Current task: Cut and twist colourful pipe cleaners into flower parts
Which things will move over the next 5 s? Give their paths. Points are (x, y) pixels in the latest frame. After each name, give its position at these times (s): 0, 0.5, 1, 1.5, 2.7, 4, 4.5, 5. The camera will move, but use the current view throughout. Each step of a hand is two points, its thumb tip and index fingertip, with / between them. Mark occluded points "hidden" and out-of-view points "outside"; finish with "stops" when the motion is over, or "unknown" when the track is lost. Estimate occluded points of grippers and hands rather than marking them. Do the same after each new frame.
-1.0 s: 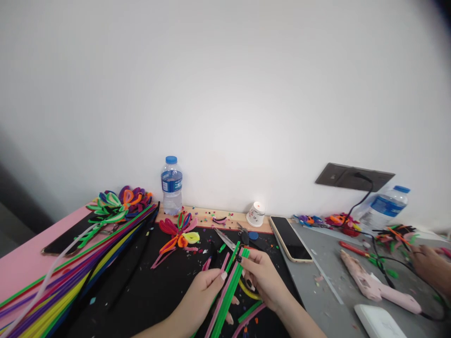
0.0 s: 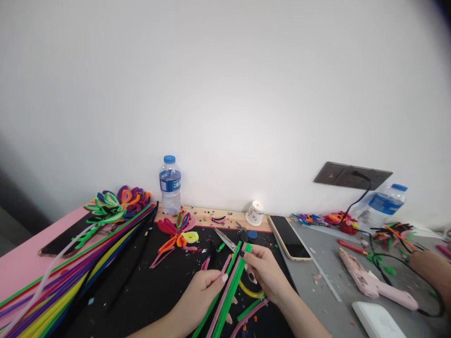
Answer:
left hand: (230, 272)/(233, 295) (232, 275)/(232, 297) (235, 283)/(236, 297) (236, 286)/(234, 306) (233, 260)/(242, 287) (235, 263)/(237, 281) (236, 266)/(237, 283) (236, 267)/(236, 284)
right hand: (241, 253)/(243, 261) (238, 254)/(242, 263) (233, 260)/(236, 272) (235, 257)/(238, 274) (230, 261)/(235, 278) (250, 243)/(241, 233) (248, 243)/(238, 236) (248, 243)/(237, 239)

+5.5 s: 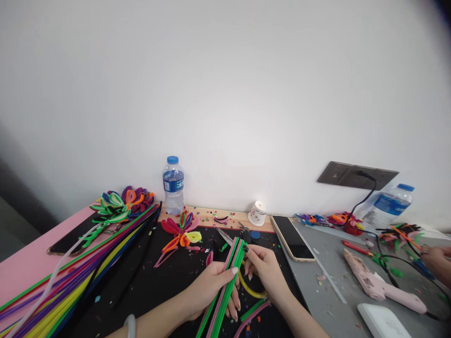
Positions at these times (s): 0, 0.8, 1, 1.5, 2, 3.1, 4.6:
bundle of green, pink and black pipe cleaners: (225, 286) (226, 289) (226, 289) (226, 290) (225, 291) (228, 297) (216, 241)
left hand: (238, 265)/(238, 282) (239, 273)/(238, 287) (239, 273)/(238, 287) (238, 271)/(238, 286) (235, 263)/(240, 284) (244, 281)/(240, 292) (214, 208)/(209, 215)
right hand: (244, 247)/(237, 253) (243, 250)/(236, 238) (243, 250)/(235, 238) (241, 252)/(234, 239) (240, 253)/(233, 240) (234, 261)/(223, 267) (228, 240)/(208, 238)

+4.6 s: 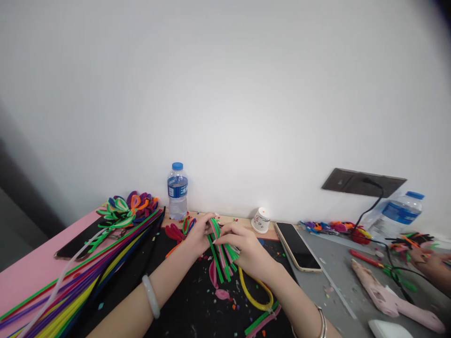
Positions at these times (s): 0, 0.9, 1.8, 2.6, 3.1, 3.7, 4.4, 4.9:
bundle of green, pink and black pipe cleaners: (220, 250) (218, 248) (223, 235) (219, 243) (219, 239) (213, 239) (218, 226) (230, 230)
scissors with red and yellow handles: (245, 268) (245, 268) (245, 268) (245, 268) (245, 268) (251, 253) (247, 259) (251, 254)
left hand: (218, 215)/(213, 222) (223, 226)/(217, 225) (234, 219)/(232, 222) (224, 209)/(220, 224) (227, 212)/(225, 223) (224, 223)/(224, 230) (221, 223)/(222, 224) (229, 235)/(228, 232)
right hand: (232, 249)/(213, 247) (214, 254)/(210, 243) unknown

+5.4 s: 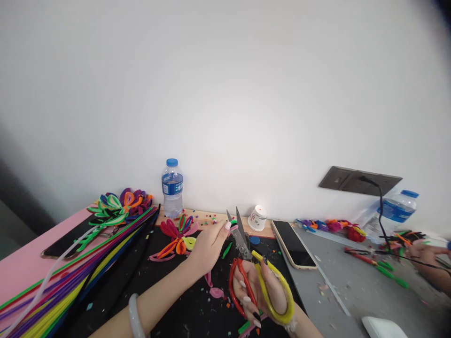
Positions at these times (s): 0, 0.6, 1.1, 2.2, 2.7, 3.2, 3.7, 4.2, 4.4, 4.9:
bundle of green, pink and black pipe cleaners: (227, 229) (227, 229) (227, 231) (229, 236) (232, 241) (225, 232) (214, 259) (217, 286) (220, 278) (222, 268)
scissors with red and yellow handles: (246, 253) (247, 254) (246, 257) hidden hidden (264, 246) (246, 254) stops
left hand: (229, 225)/(232, 236) (230, 225)/(230, 238) (227, 227)/(229, 241) (229, 233)/(233, 242) (231, 239)/(234, 246) (229, 225)/(226, 240) (236, 231)/(231, 246) (250, 287)/(240, 284) (250, 276)/(242, 276) (246, 260)/(243, 269)
right hand: (259, 255)/(239, 278) (264, 258)/(244, 282) (260, 259)/(241, 288) unknown

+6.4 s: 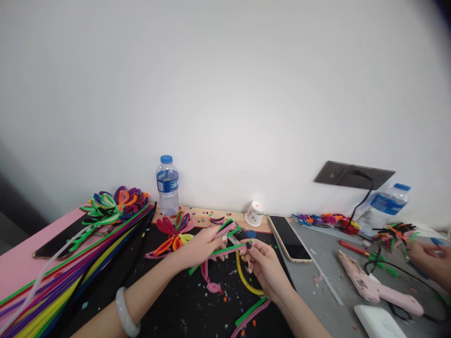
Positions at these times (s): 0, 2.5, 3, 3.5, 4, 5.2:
bundle of green, pink and black pipe cleaners: (214, 244) hidden (155, 277) (147, 281) stops
single green pipe cleaner: (228, 250) (227, 248) (216, 279) (214, 292) (213, 271) (215, 272)
single pink pipe cleaner: (228, 253) (227, 252) (218, 283) (216, 295) (235, 277) (224, 296)
right hand: (248, 244)/(243, 244) (253, 240)/(249, 240) (244, 251)/(238, 250) (240, 253)/(231, 255) (250, 244)/(245, 250) (225, 289)/(223, 273)

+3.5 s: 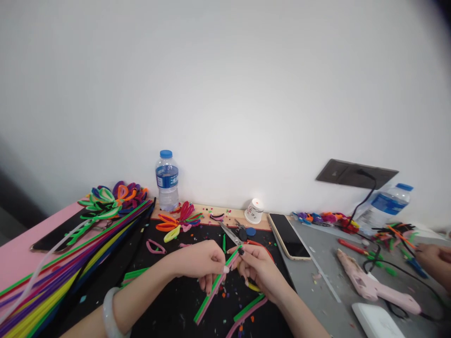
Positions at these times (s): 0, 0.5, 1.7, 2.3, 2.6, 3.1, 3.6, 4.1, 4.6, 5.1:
single green pipe cleaner: (214, 288) (213, 268) (214, 269) (214, 269) (214, 269) (214, 267) (214, 270) (210, 268) (215, 271) (216, 272)
single pink pipe cleaner: (216, 291) (235, 274) (223, 292) (222, 295) (223, 295) (222, 295) (223, 296) (227, 282) (224, 290) (223, 293)
left hand: (230, 270)/(220, 279) (223, 253)/(218, 265) (212, 266)/(217, 270) (209, 263)/(215, 265) (209, 262)/(215, 264) (207, 259)/(213, 260) (214, 268)/(216, 273) (207, 257)/(198, 275) (212, 255)/(203, 269) (213, 257)/(209, 268)
right hand: (240, 250)/(231, 252) (250, 241)/(245, 247) (225, 285)/(222, 270) (221, 286)/(229, 295) (224, 288)/(229, 295) (226, 288)/(229, 288) (228, 291)/(230, 295) (228, 266)/(234, 276) (225, 281)/(227, 290) (222, 279)/(227, 286)

